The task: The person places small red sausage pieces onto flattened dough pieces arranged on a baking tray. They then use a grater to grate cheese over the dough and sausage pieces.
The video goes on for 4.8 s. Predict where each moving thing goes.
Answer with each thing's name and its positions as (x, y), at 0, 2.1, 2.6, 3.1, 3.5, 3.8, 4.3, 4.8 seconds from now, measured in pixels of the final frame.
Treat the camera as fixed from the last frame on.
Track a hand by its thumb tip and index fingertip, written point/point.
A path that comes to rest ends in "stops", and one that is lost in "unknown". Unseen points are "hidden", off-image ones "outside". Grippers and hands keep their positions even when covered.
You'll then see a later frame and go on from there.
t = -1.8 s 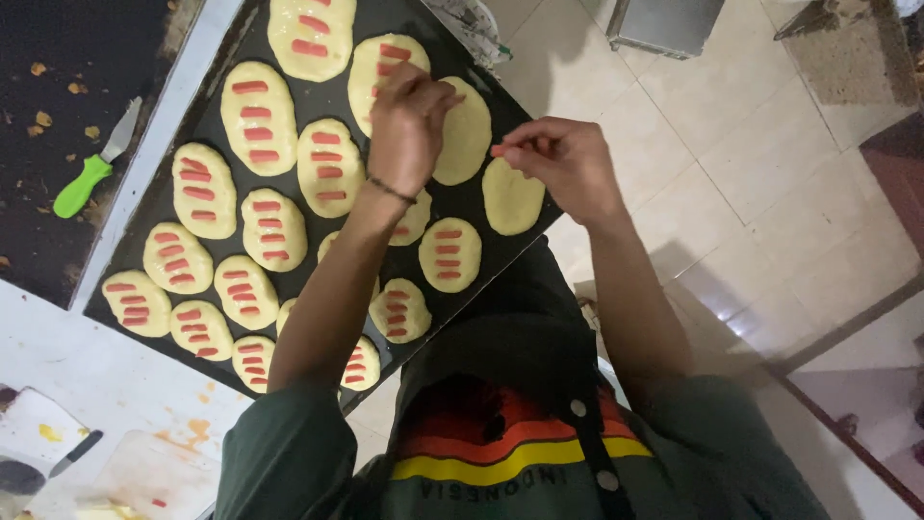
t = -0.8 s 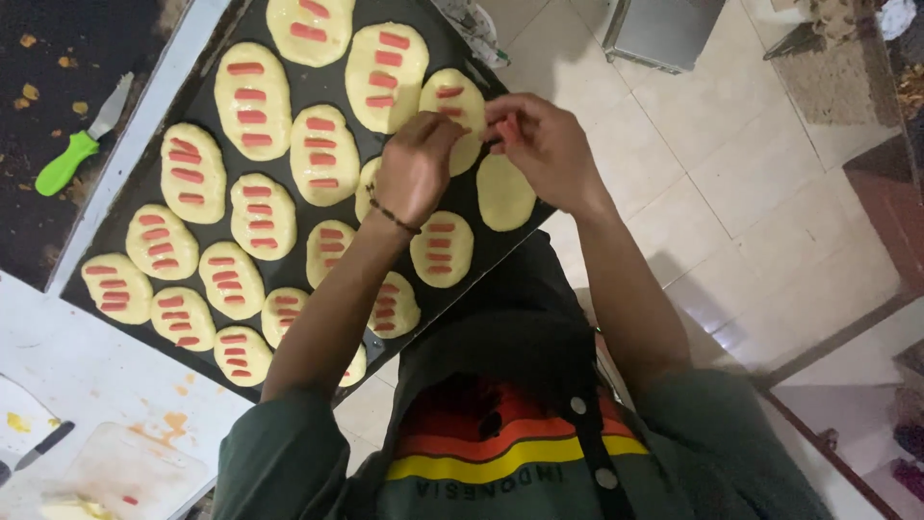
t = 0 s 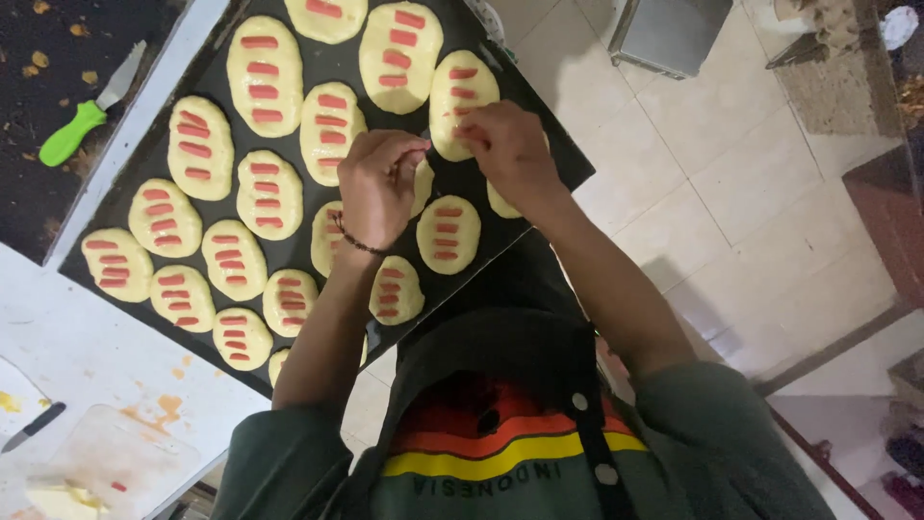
red sausage piece: (417, 153) (510, 143) (510, 143) (510, 143) (510, 143) (510, 143) hidden hidden
red sausage piece: hidden (387, 309) (513, 214) (508, 196) (522, 201) hidden hidden hidden
red sausage piece: (118, 487) hidden hidden hidden (518, 272) (569, 235) hidden hidden
left hand: (423, 147)/(426, 143) (164, 458)/(166, 459) unknown
right hand: (467, 138)/(466, 131) (394, 310)/(394, 302) (507, 209)/(504, 207) (516, 194)/(508, 191) (599, 201)/(594, 192) (669, 254)/(666, 250) outside outside

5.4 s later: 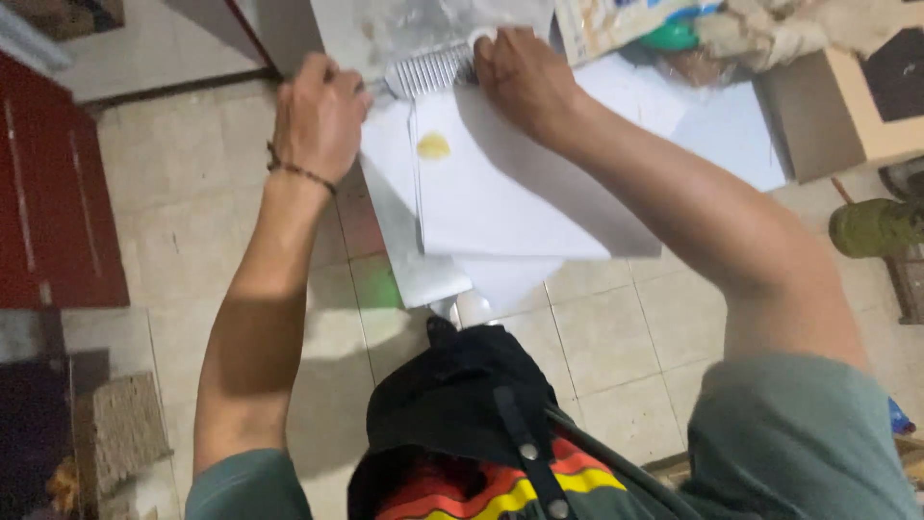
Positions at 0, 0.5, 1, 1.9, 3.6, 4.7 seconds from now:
metal hand grater: (430, 72) (402, 22) outside outside hidden outside
clear plastic bag: (448, 20) outside outside outside hidden hidden
left hand: (364, 100)/(353, 76) (283, 1)/(298, 7) outside outside unknown
right hand: (494, 59)/(500, 69) (494, 5)/outside outside outside outside outside

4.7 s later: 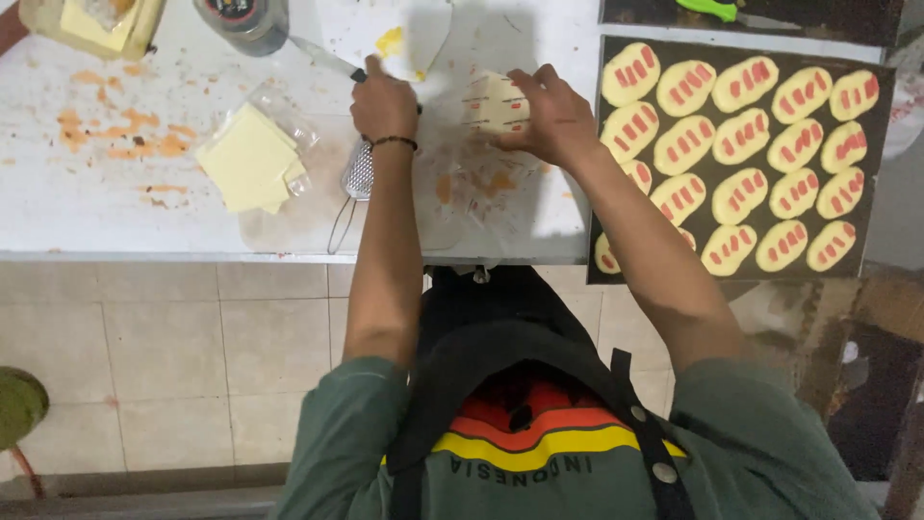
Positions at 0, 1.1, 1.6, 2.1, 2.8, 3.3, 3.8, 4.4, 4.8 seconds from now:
cheese block in printed wrapper: (498, 105) (522, 97) (527, 94) (523, 88) (516, 85) (517, 88) (516, 96) (511, 100) (499, 106)
black-handled knife: (341, 65) (492, 138) (502, 131) (502, 129) (503, 126) (502, 119) (500, 116) (498, 110) (490, 128)
left hand: (390, 85)/(371, 60) (505, 178)/(488, 153) (509, 171)/(495, 149) (500, 170)/(495, 143) (501, 165)/(494, 145) (499, 157)/(492, 132) (502, 159)/(492, 133) (500, 149)/(487, 130) (490, 171)/(481, 145)
right hand: (488, 142)/(511, 74) (527, 91)/(530, 64) (525, 88)/(524, 72) (519, 82)/(520, 73) (520, 78)/(523, 70) (522, 78)/(522, 67) (528, 79)/(521, 68) (506, 143)/(519, 76) (516, 138)/(523, 97)

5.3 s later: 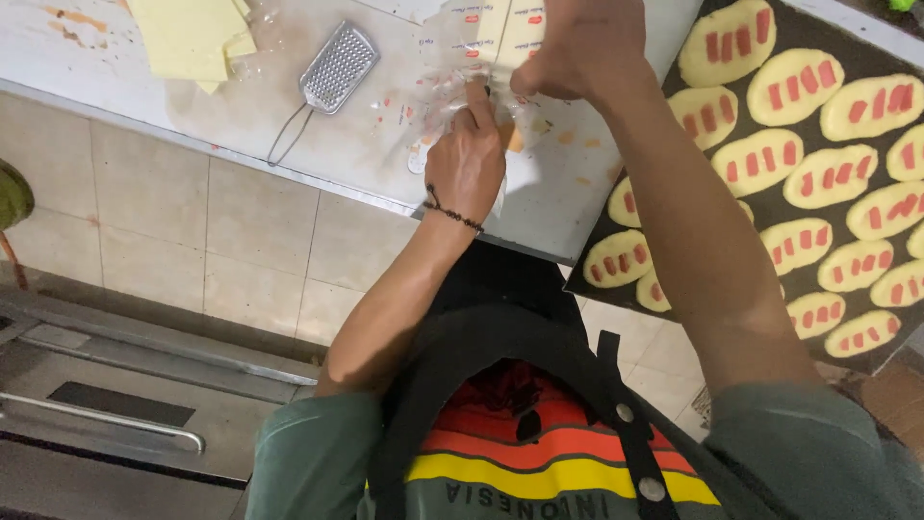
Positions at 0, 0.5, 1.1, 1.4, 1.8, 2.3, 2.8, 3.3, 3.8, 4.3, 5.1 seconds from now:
metal hand grater: (338, 68) (338, 68) (338, 68) (338, 68) (338, 68) (338, 68) (338, 68) (338, 68) (338, 68) (338, 68) (329, 94)
cheese block in printed wrapper: (520, 35) (522, 31) (511, 54) (529, 39) outside outside outside outside outside outside outside
black-handled knife: (494, 65) (495, 53) (487, 61) (490, 53) (493, 41) (493, 28) (503, 22) (490, 15) (435, 74) (371, 133) (371, 133)
thick slab of cheese: hidden hidden hidden hidden outside outside outside outside outside outside (358, 46)
left hand: (493, 115)/(471, 80) (475, 110)/(473, 77) (464, 114)/(466, 74) (478, 92)/(473, 82) (467, 88)/(471, 83) (472, 80)/(483, 49) (483, 81)/(483, 34) (475, 57)/(470, 71) (428, 113)/(414, 89) (341, 153)/(317, 129) (289, 162)/(297, 148)
right hand: (539, 92)/(561, 45) (531, 76)/(563, 46) (539, 66)/(567, 27) (552, 28)/(569, 23) (504, 37)/outside (513, 35)/outside (520, 37)/outside (531, 46)/outside (513, 63)/outside outside (309, 131)/(370, 33)

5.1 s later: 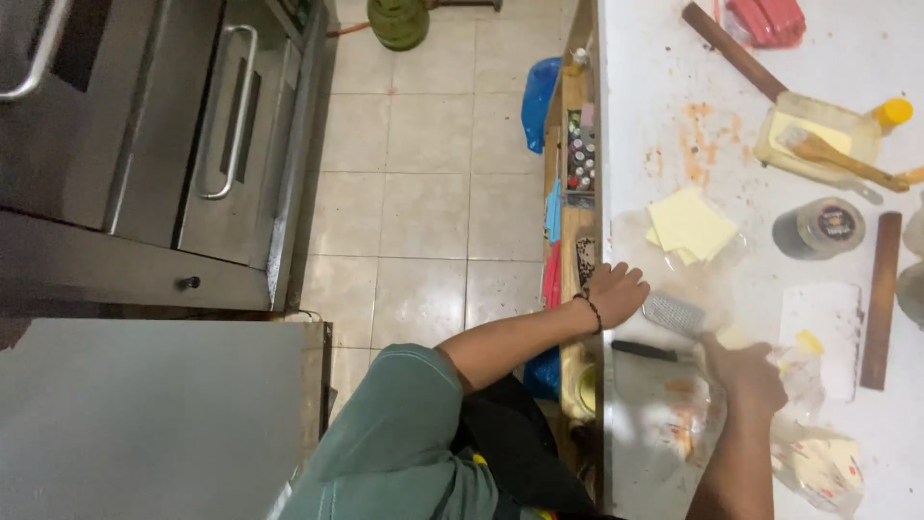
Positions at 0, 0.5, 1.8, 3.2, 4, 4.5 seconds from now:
metal hand grater: (673, 313) (664, 297) outside outside outside outside
thick slab of cheese: (739, 341) (718, 338) (718, 338) hidden hidden hidden
left hand: (622, 293)/(630, 297) (644, 339)/(642, 336) outside outside outside outside
right hand: (701, 328)/(762, 353) (721, 495)/(726, 484) outside outside outside outside

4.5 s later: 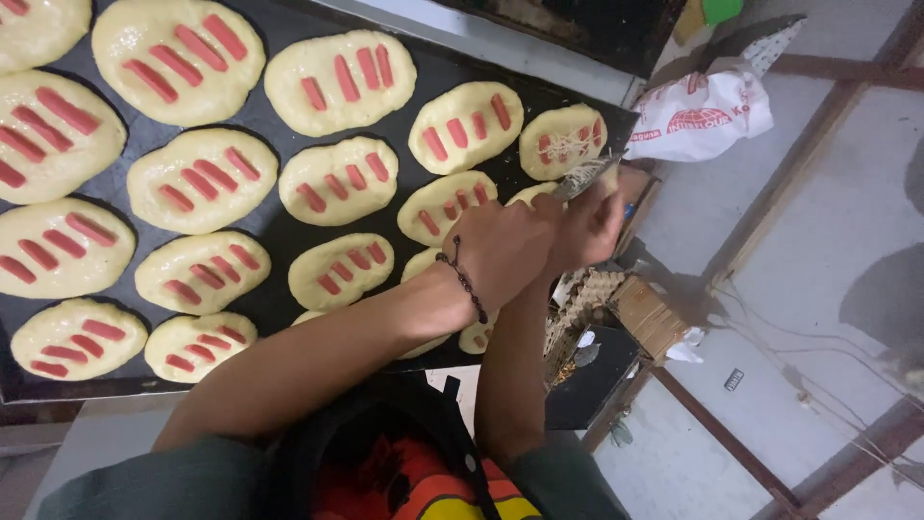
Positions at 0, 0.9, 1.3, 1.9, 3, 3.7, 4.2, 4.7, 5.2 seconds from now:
metal hand grater: (585, 176) (611, 175) (586, 186) (570, 245) (538, 259) (568, 265) (571, 312) (557, 311) (544, 316)
small chunk of cheese: (608, 179) (603, 183) (602, 184) (569, 254) hidden hidden (564, 311) hidden hidden
left hand: (536, 230)/(532, 213) (552, 230)/(546, 237) (521, 246)/(525, 235) (517, 284)/(507, 303) (486, 304)/(480, 312) (519, 302)/(509, 305) (503, 351)/(490, 369) (494, 353)/(485, 366) (475, 351)/(466, 362)
right hand: (591, 181)/(615, 182) (608, 177)/(627, 169) (598, 199)/(614, 194) (571, 253)/(590, 253) (528, 263)/(547, 262) (573, 260)/(586, 258) (561, 306)/(577, 304) (544, 306)/(559, 306) (539, 306)/(551, 308)

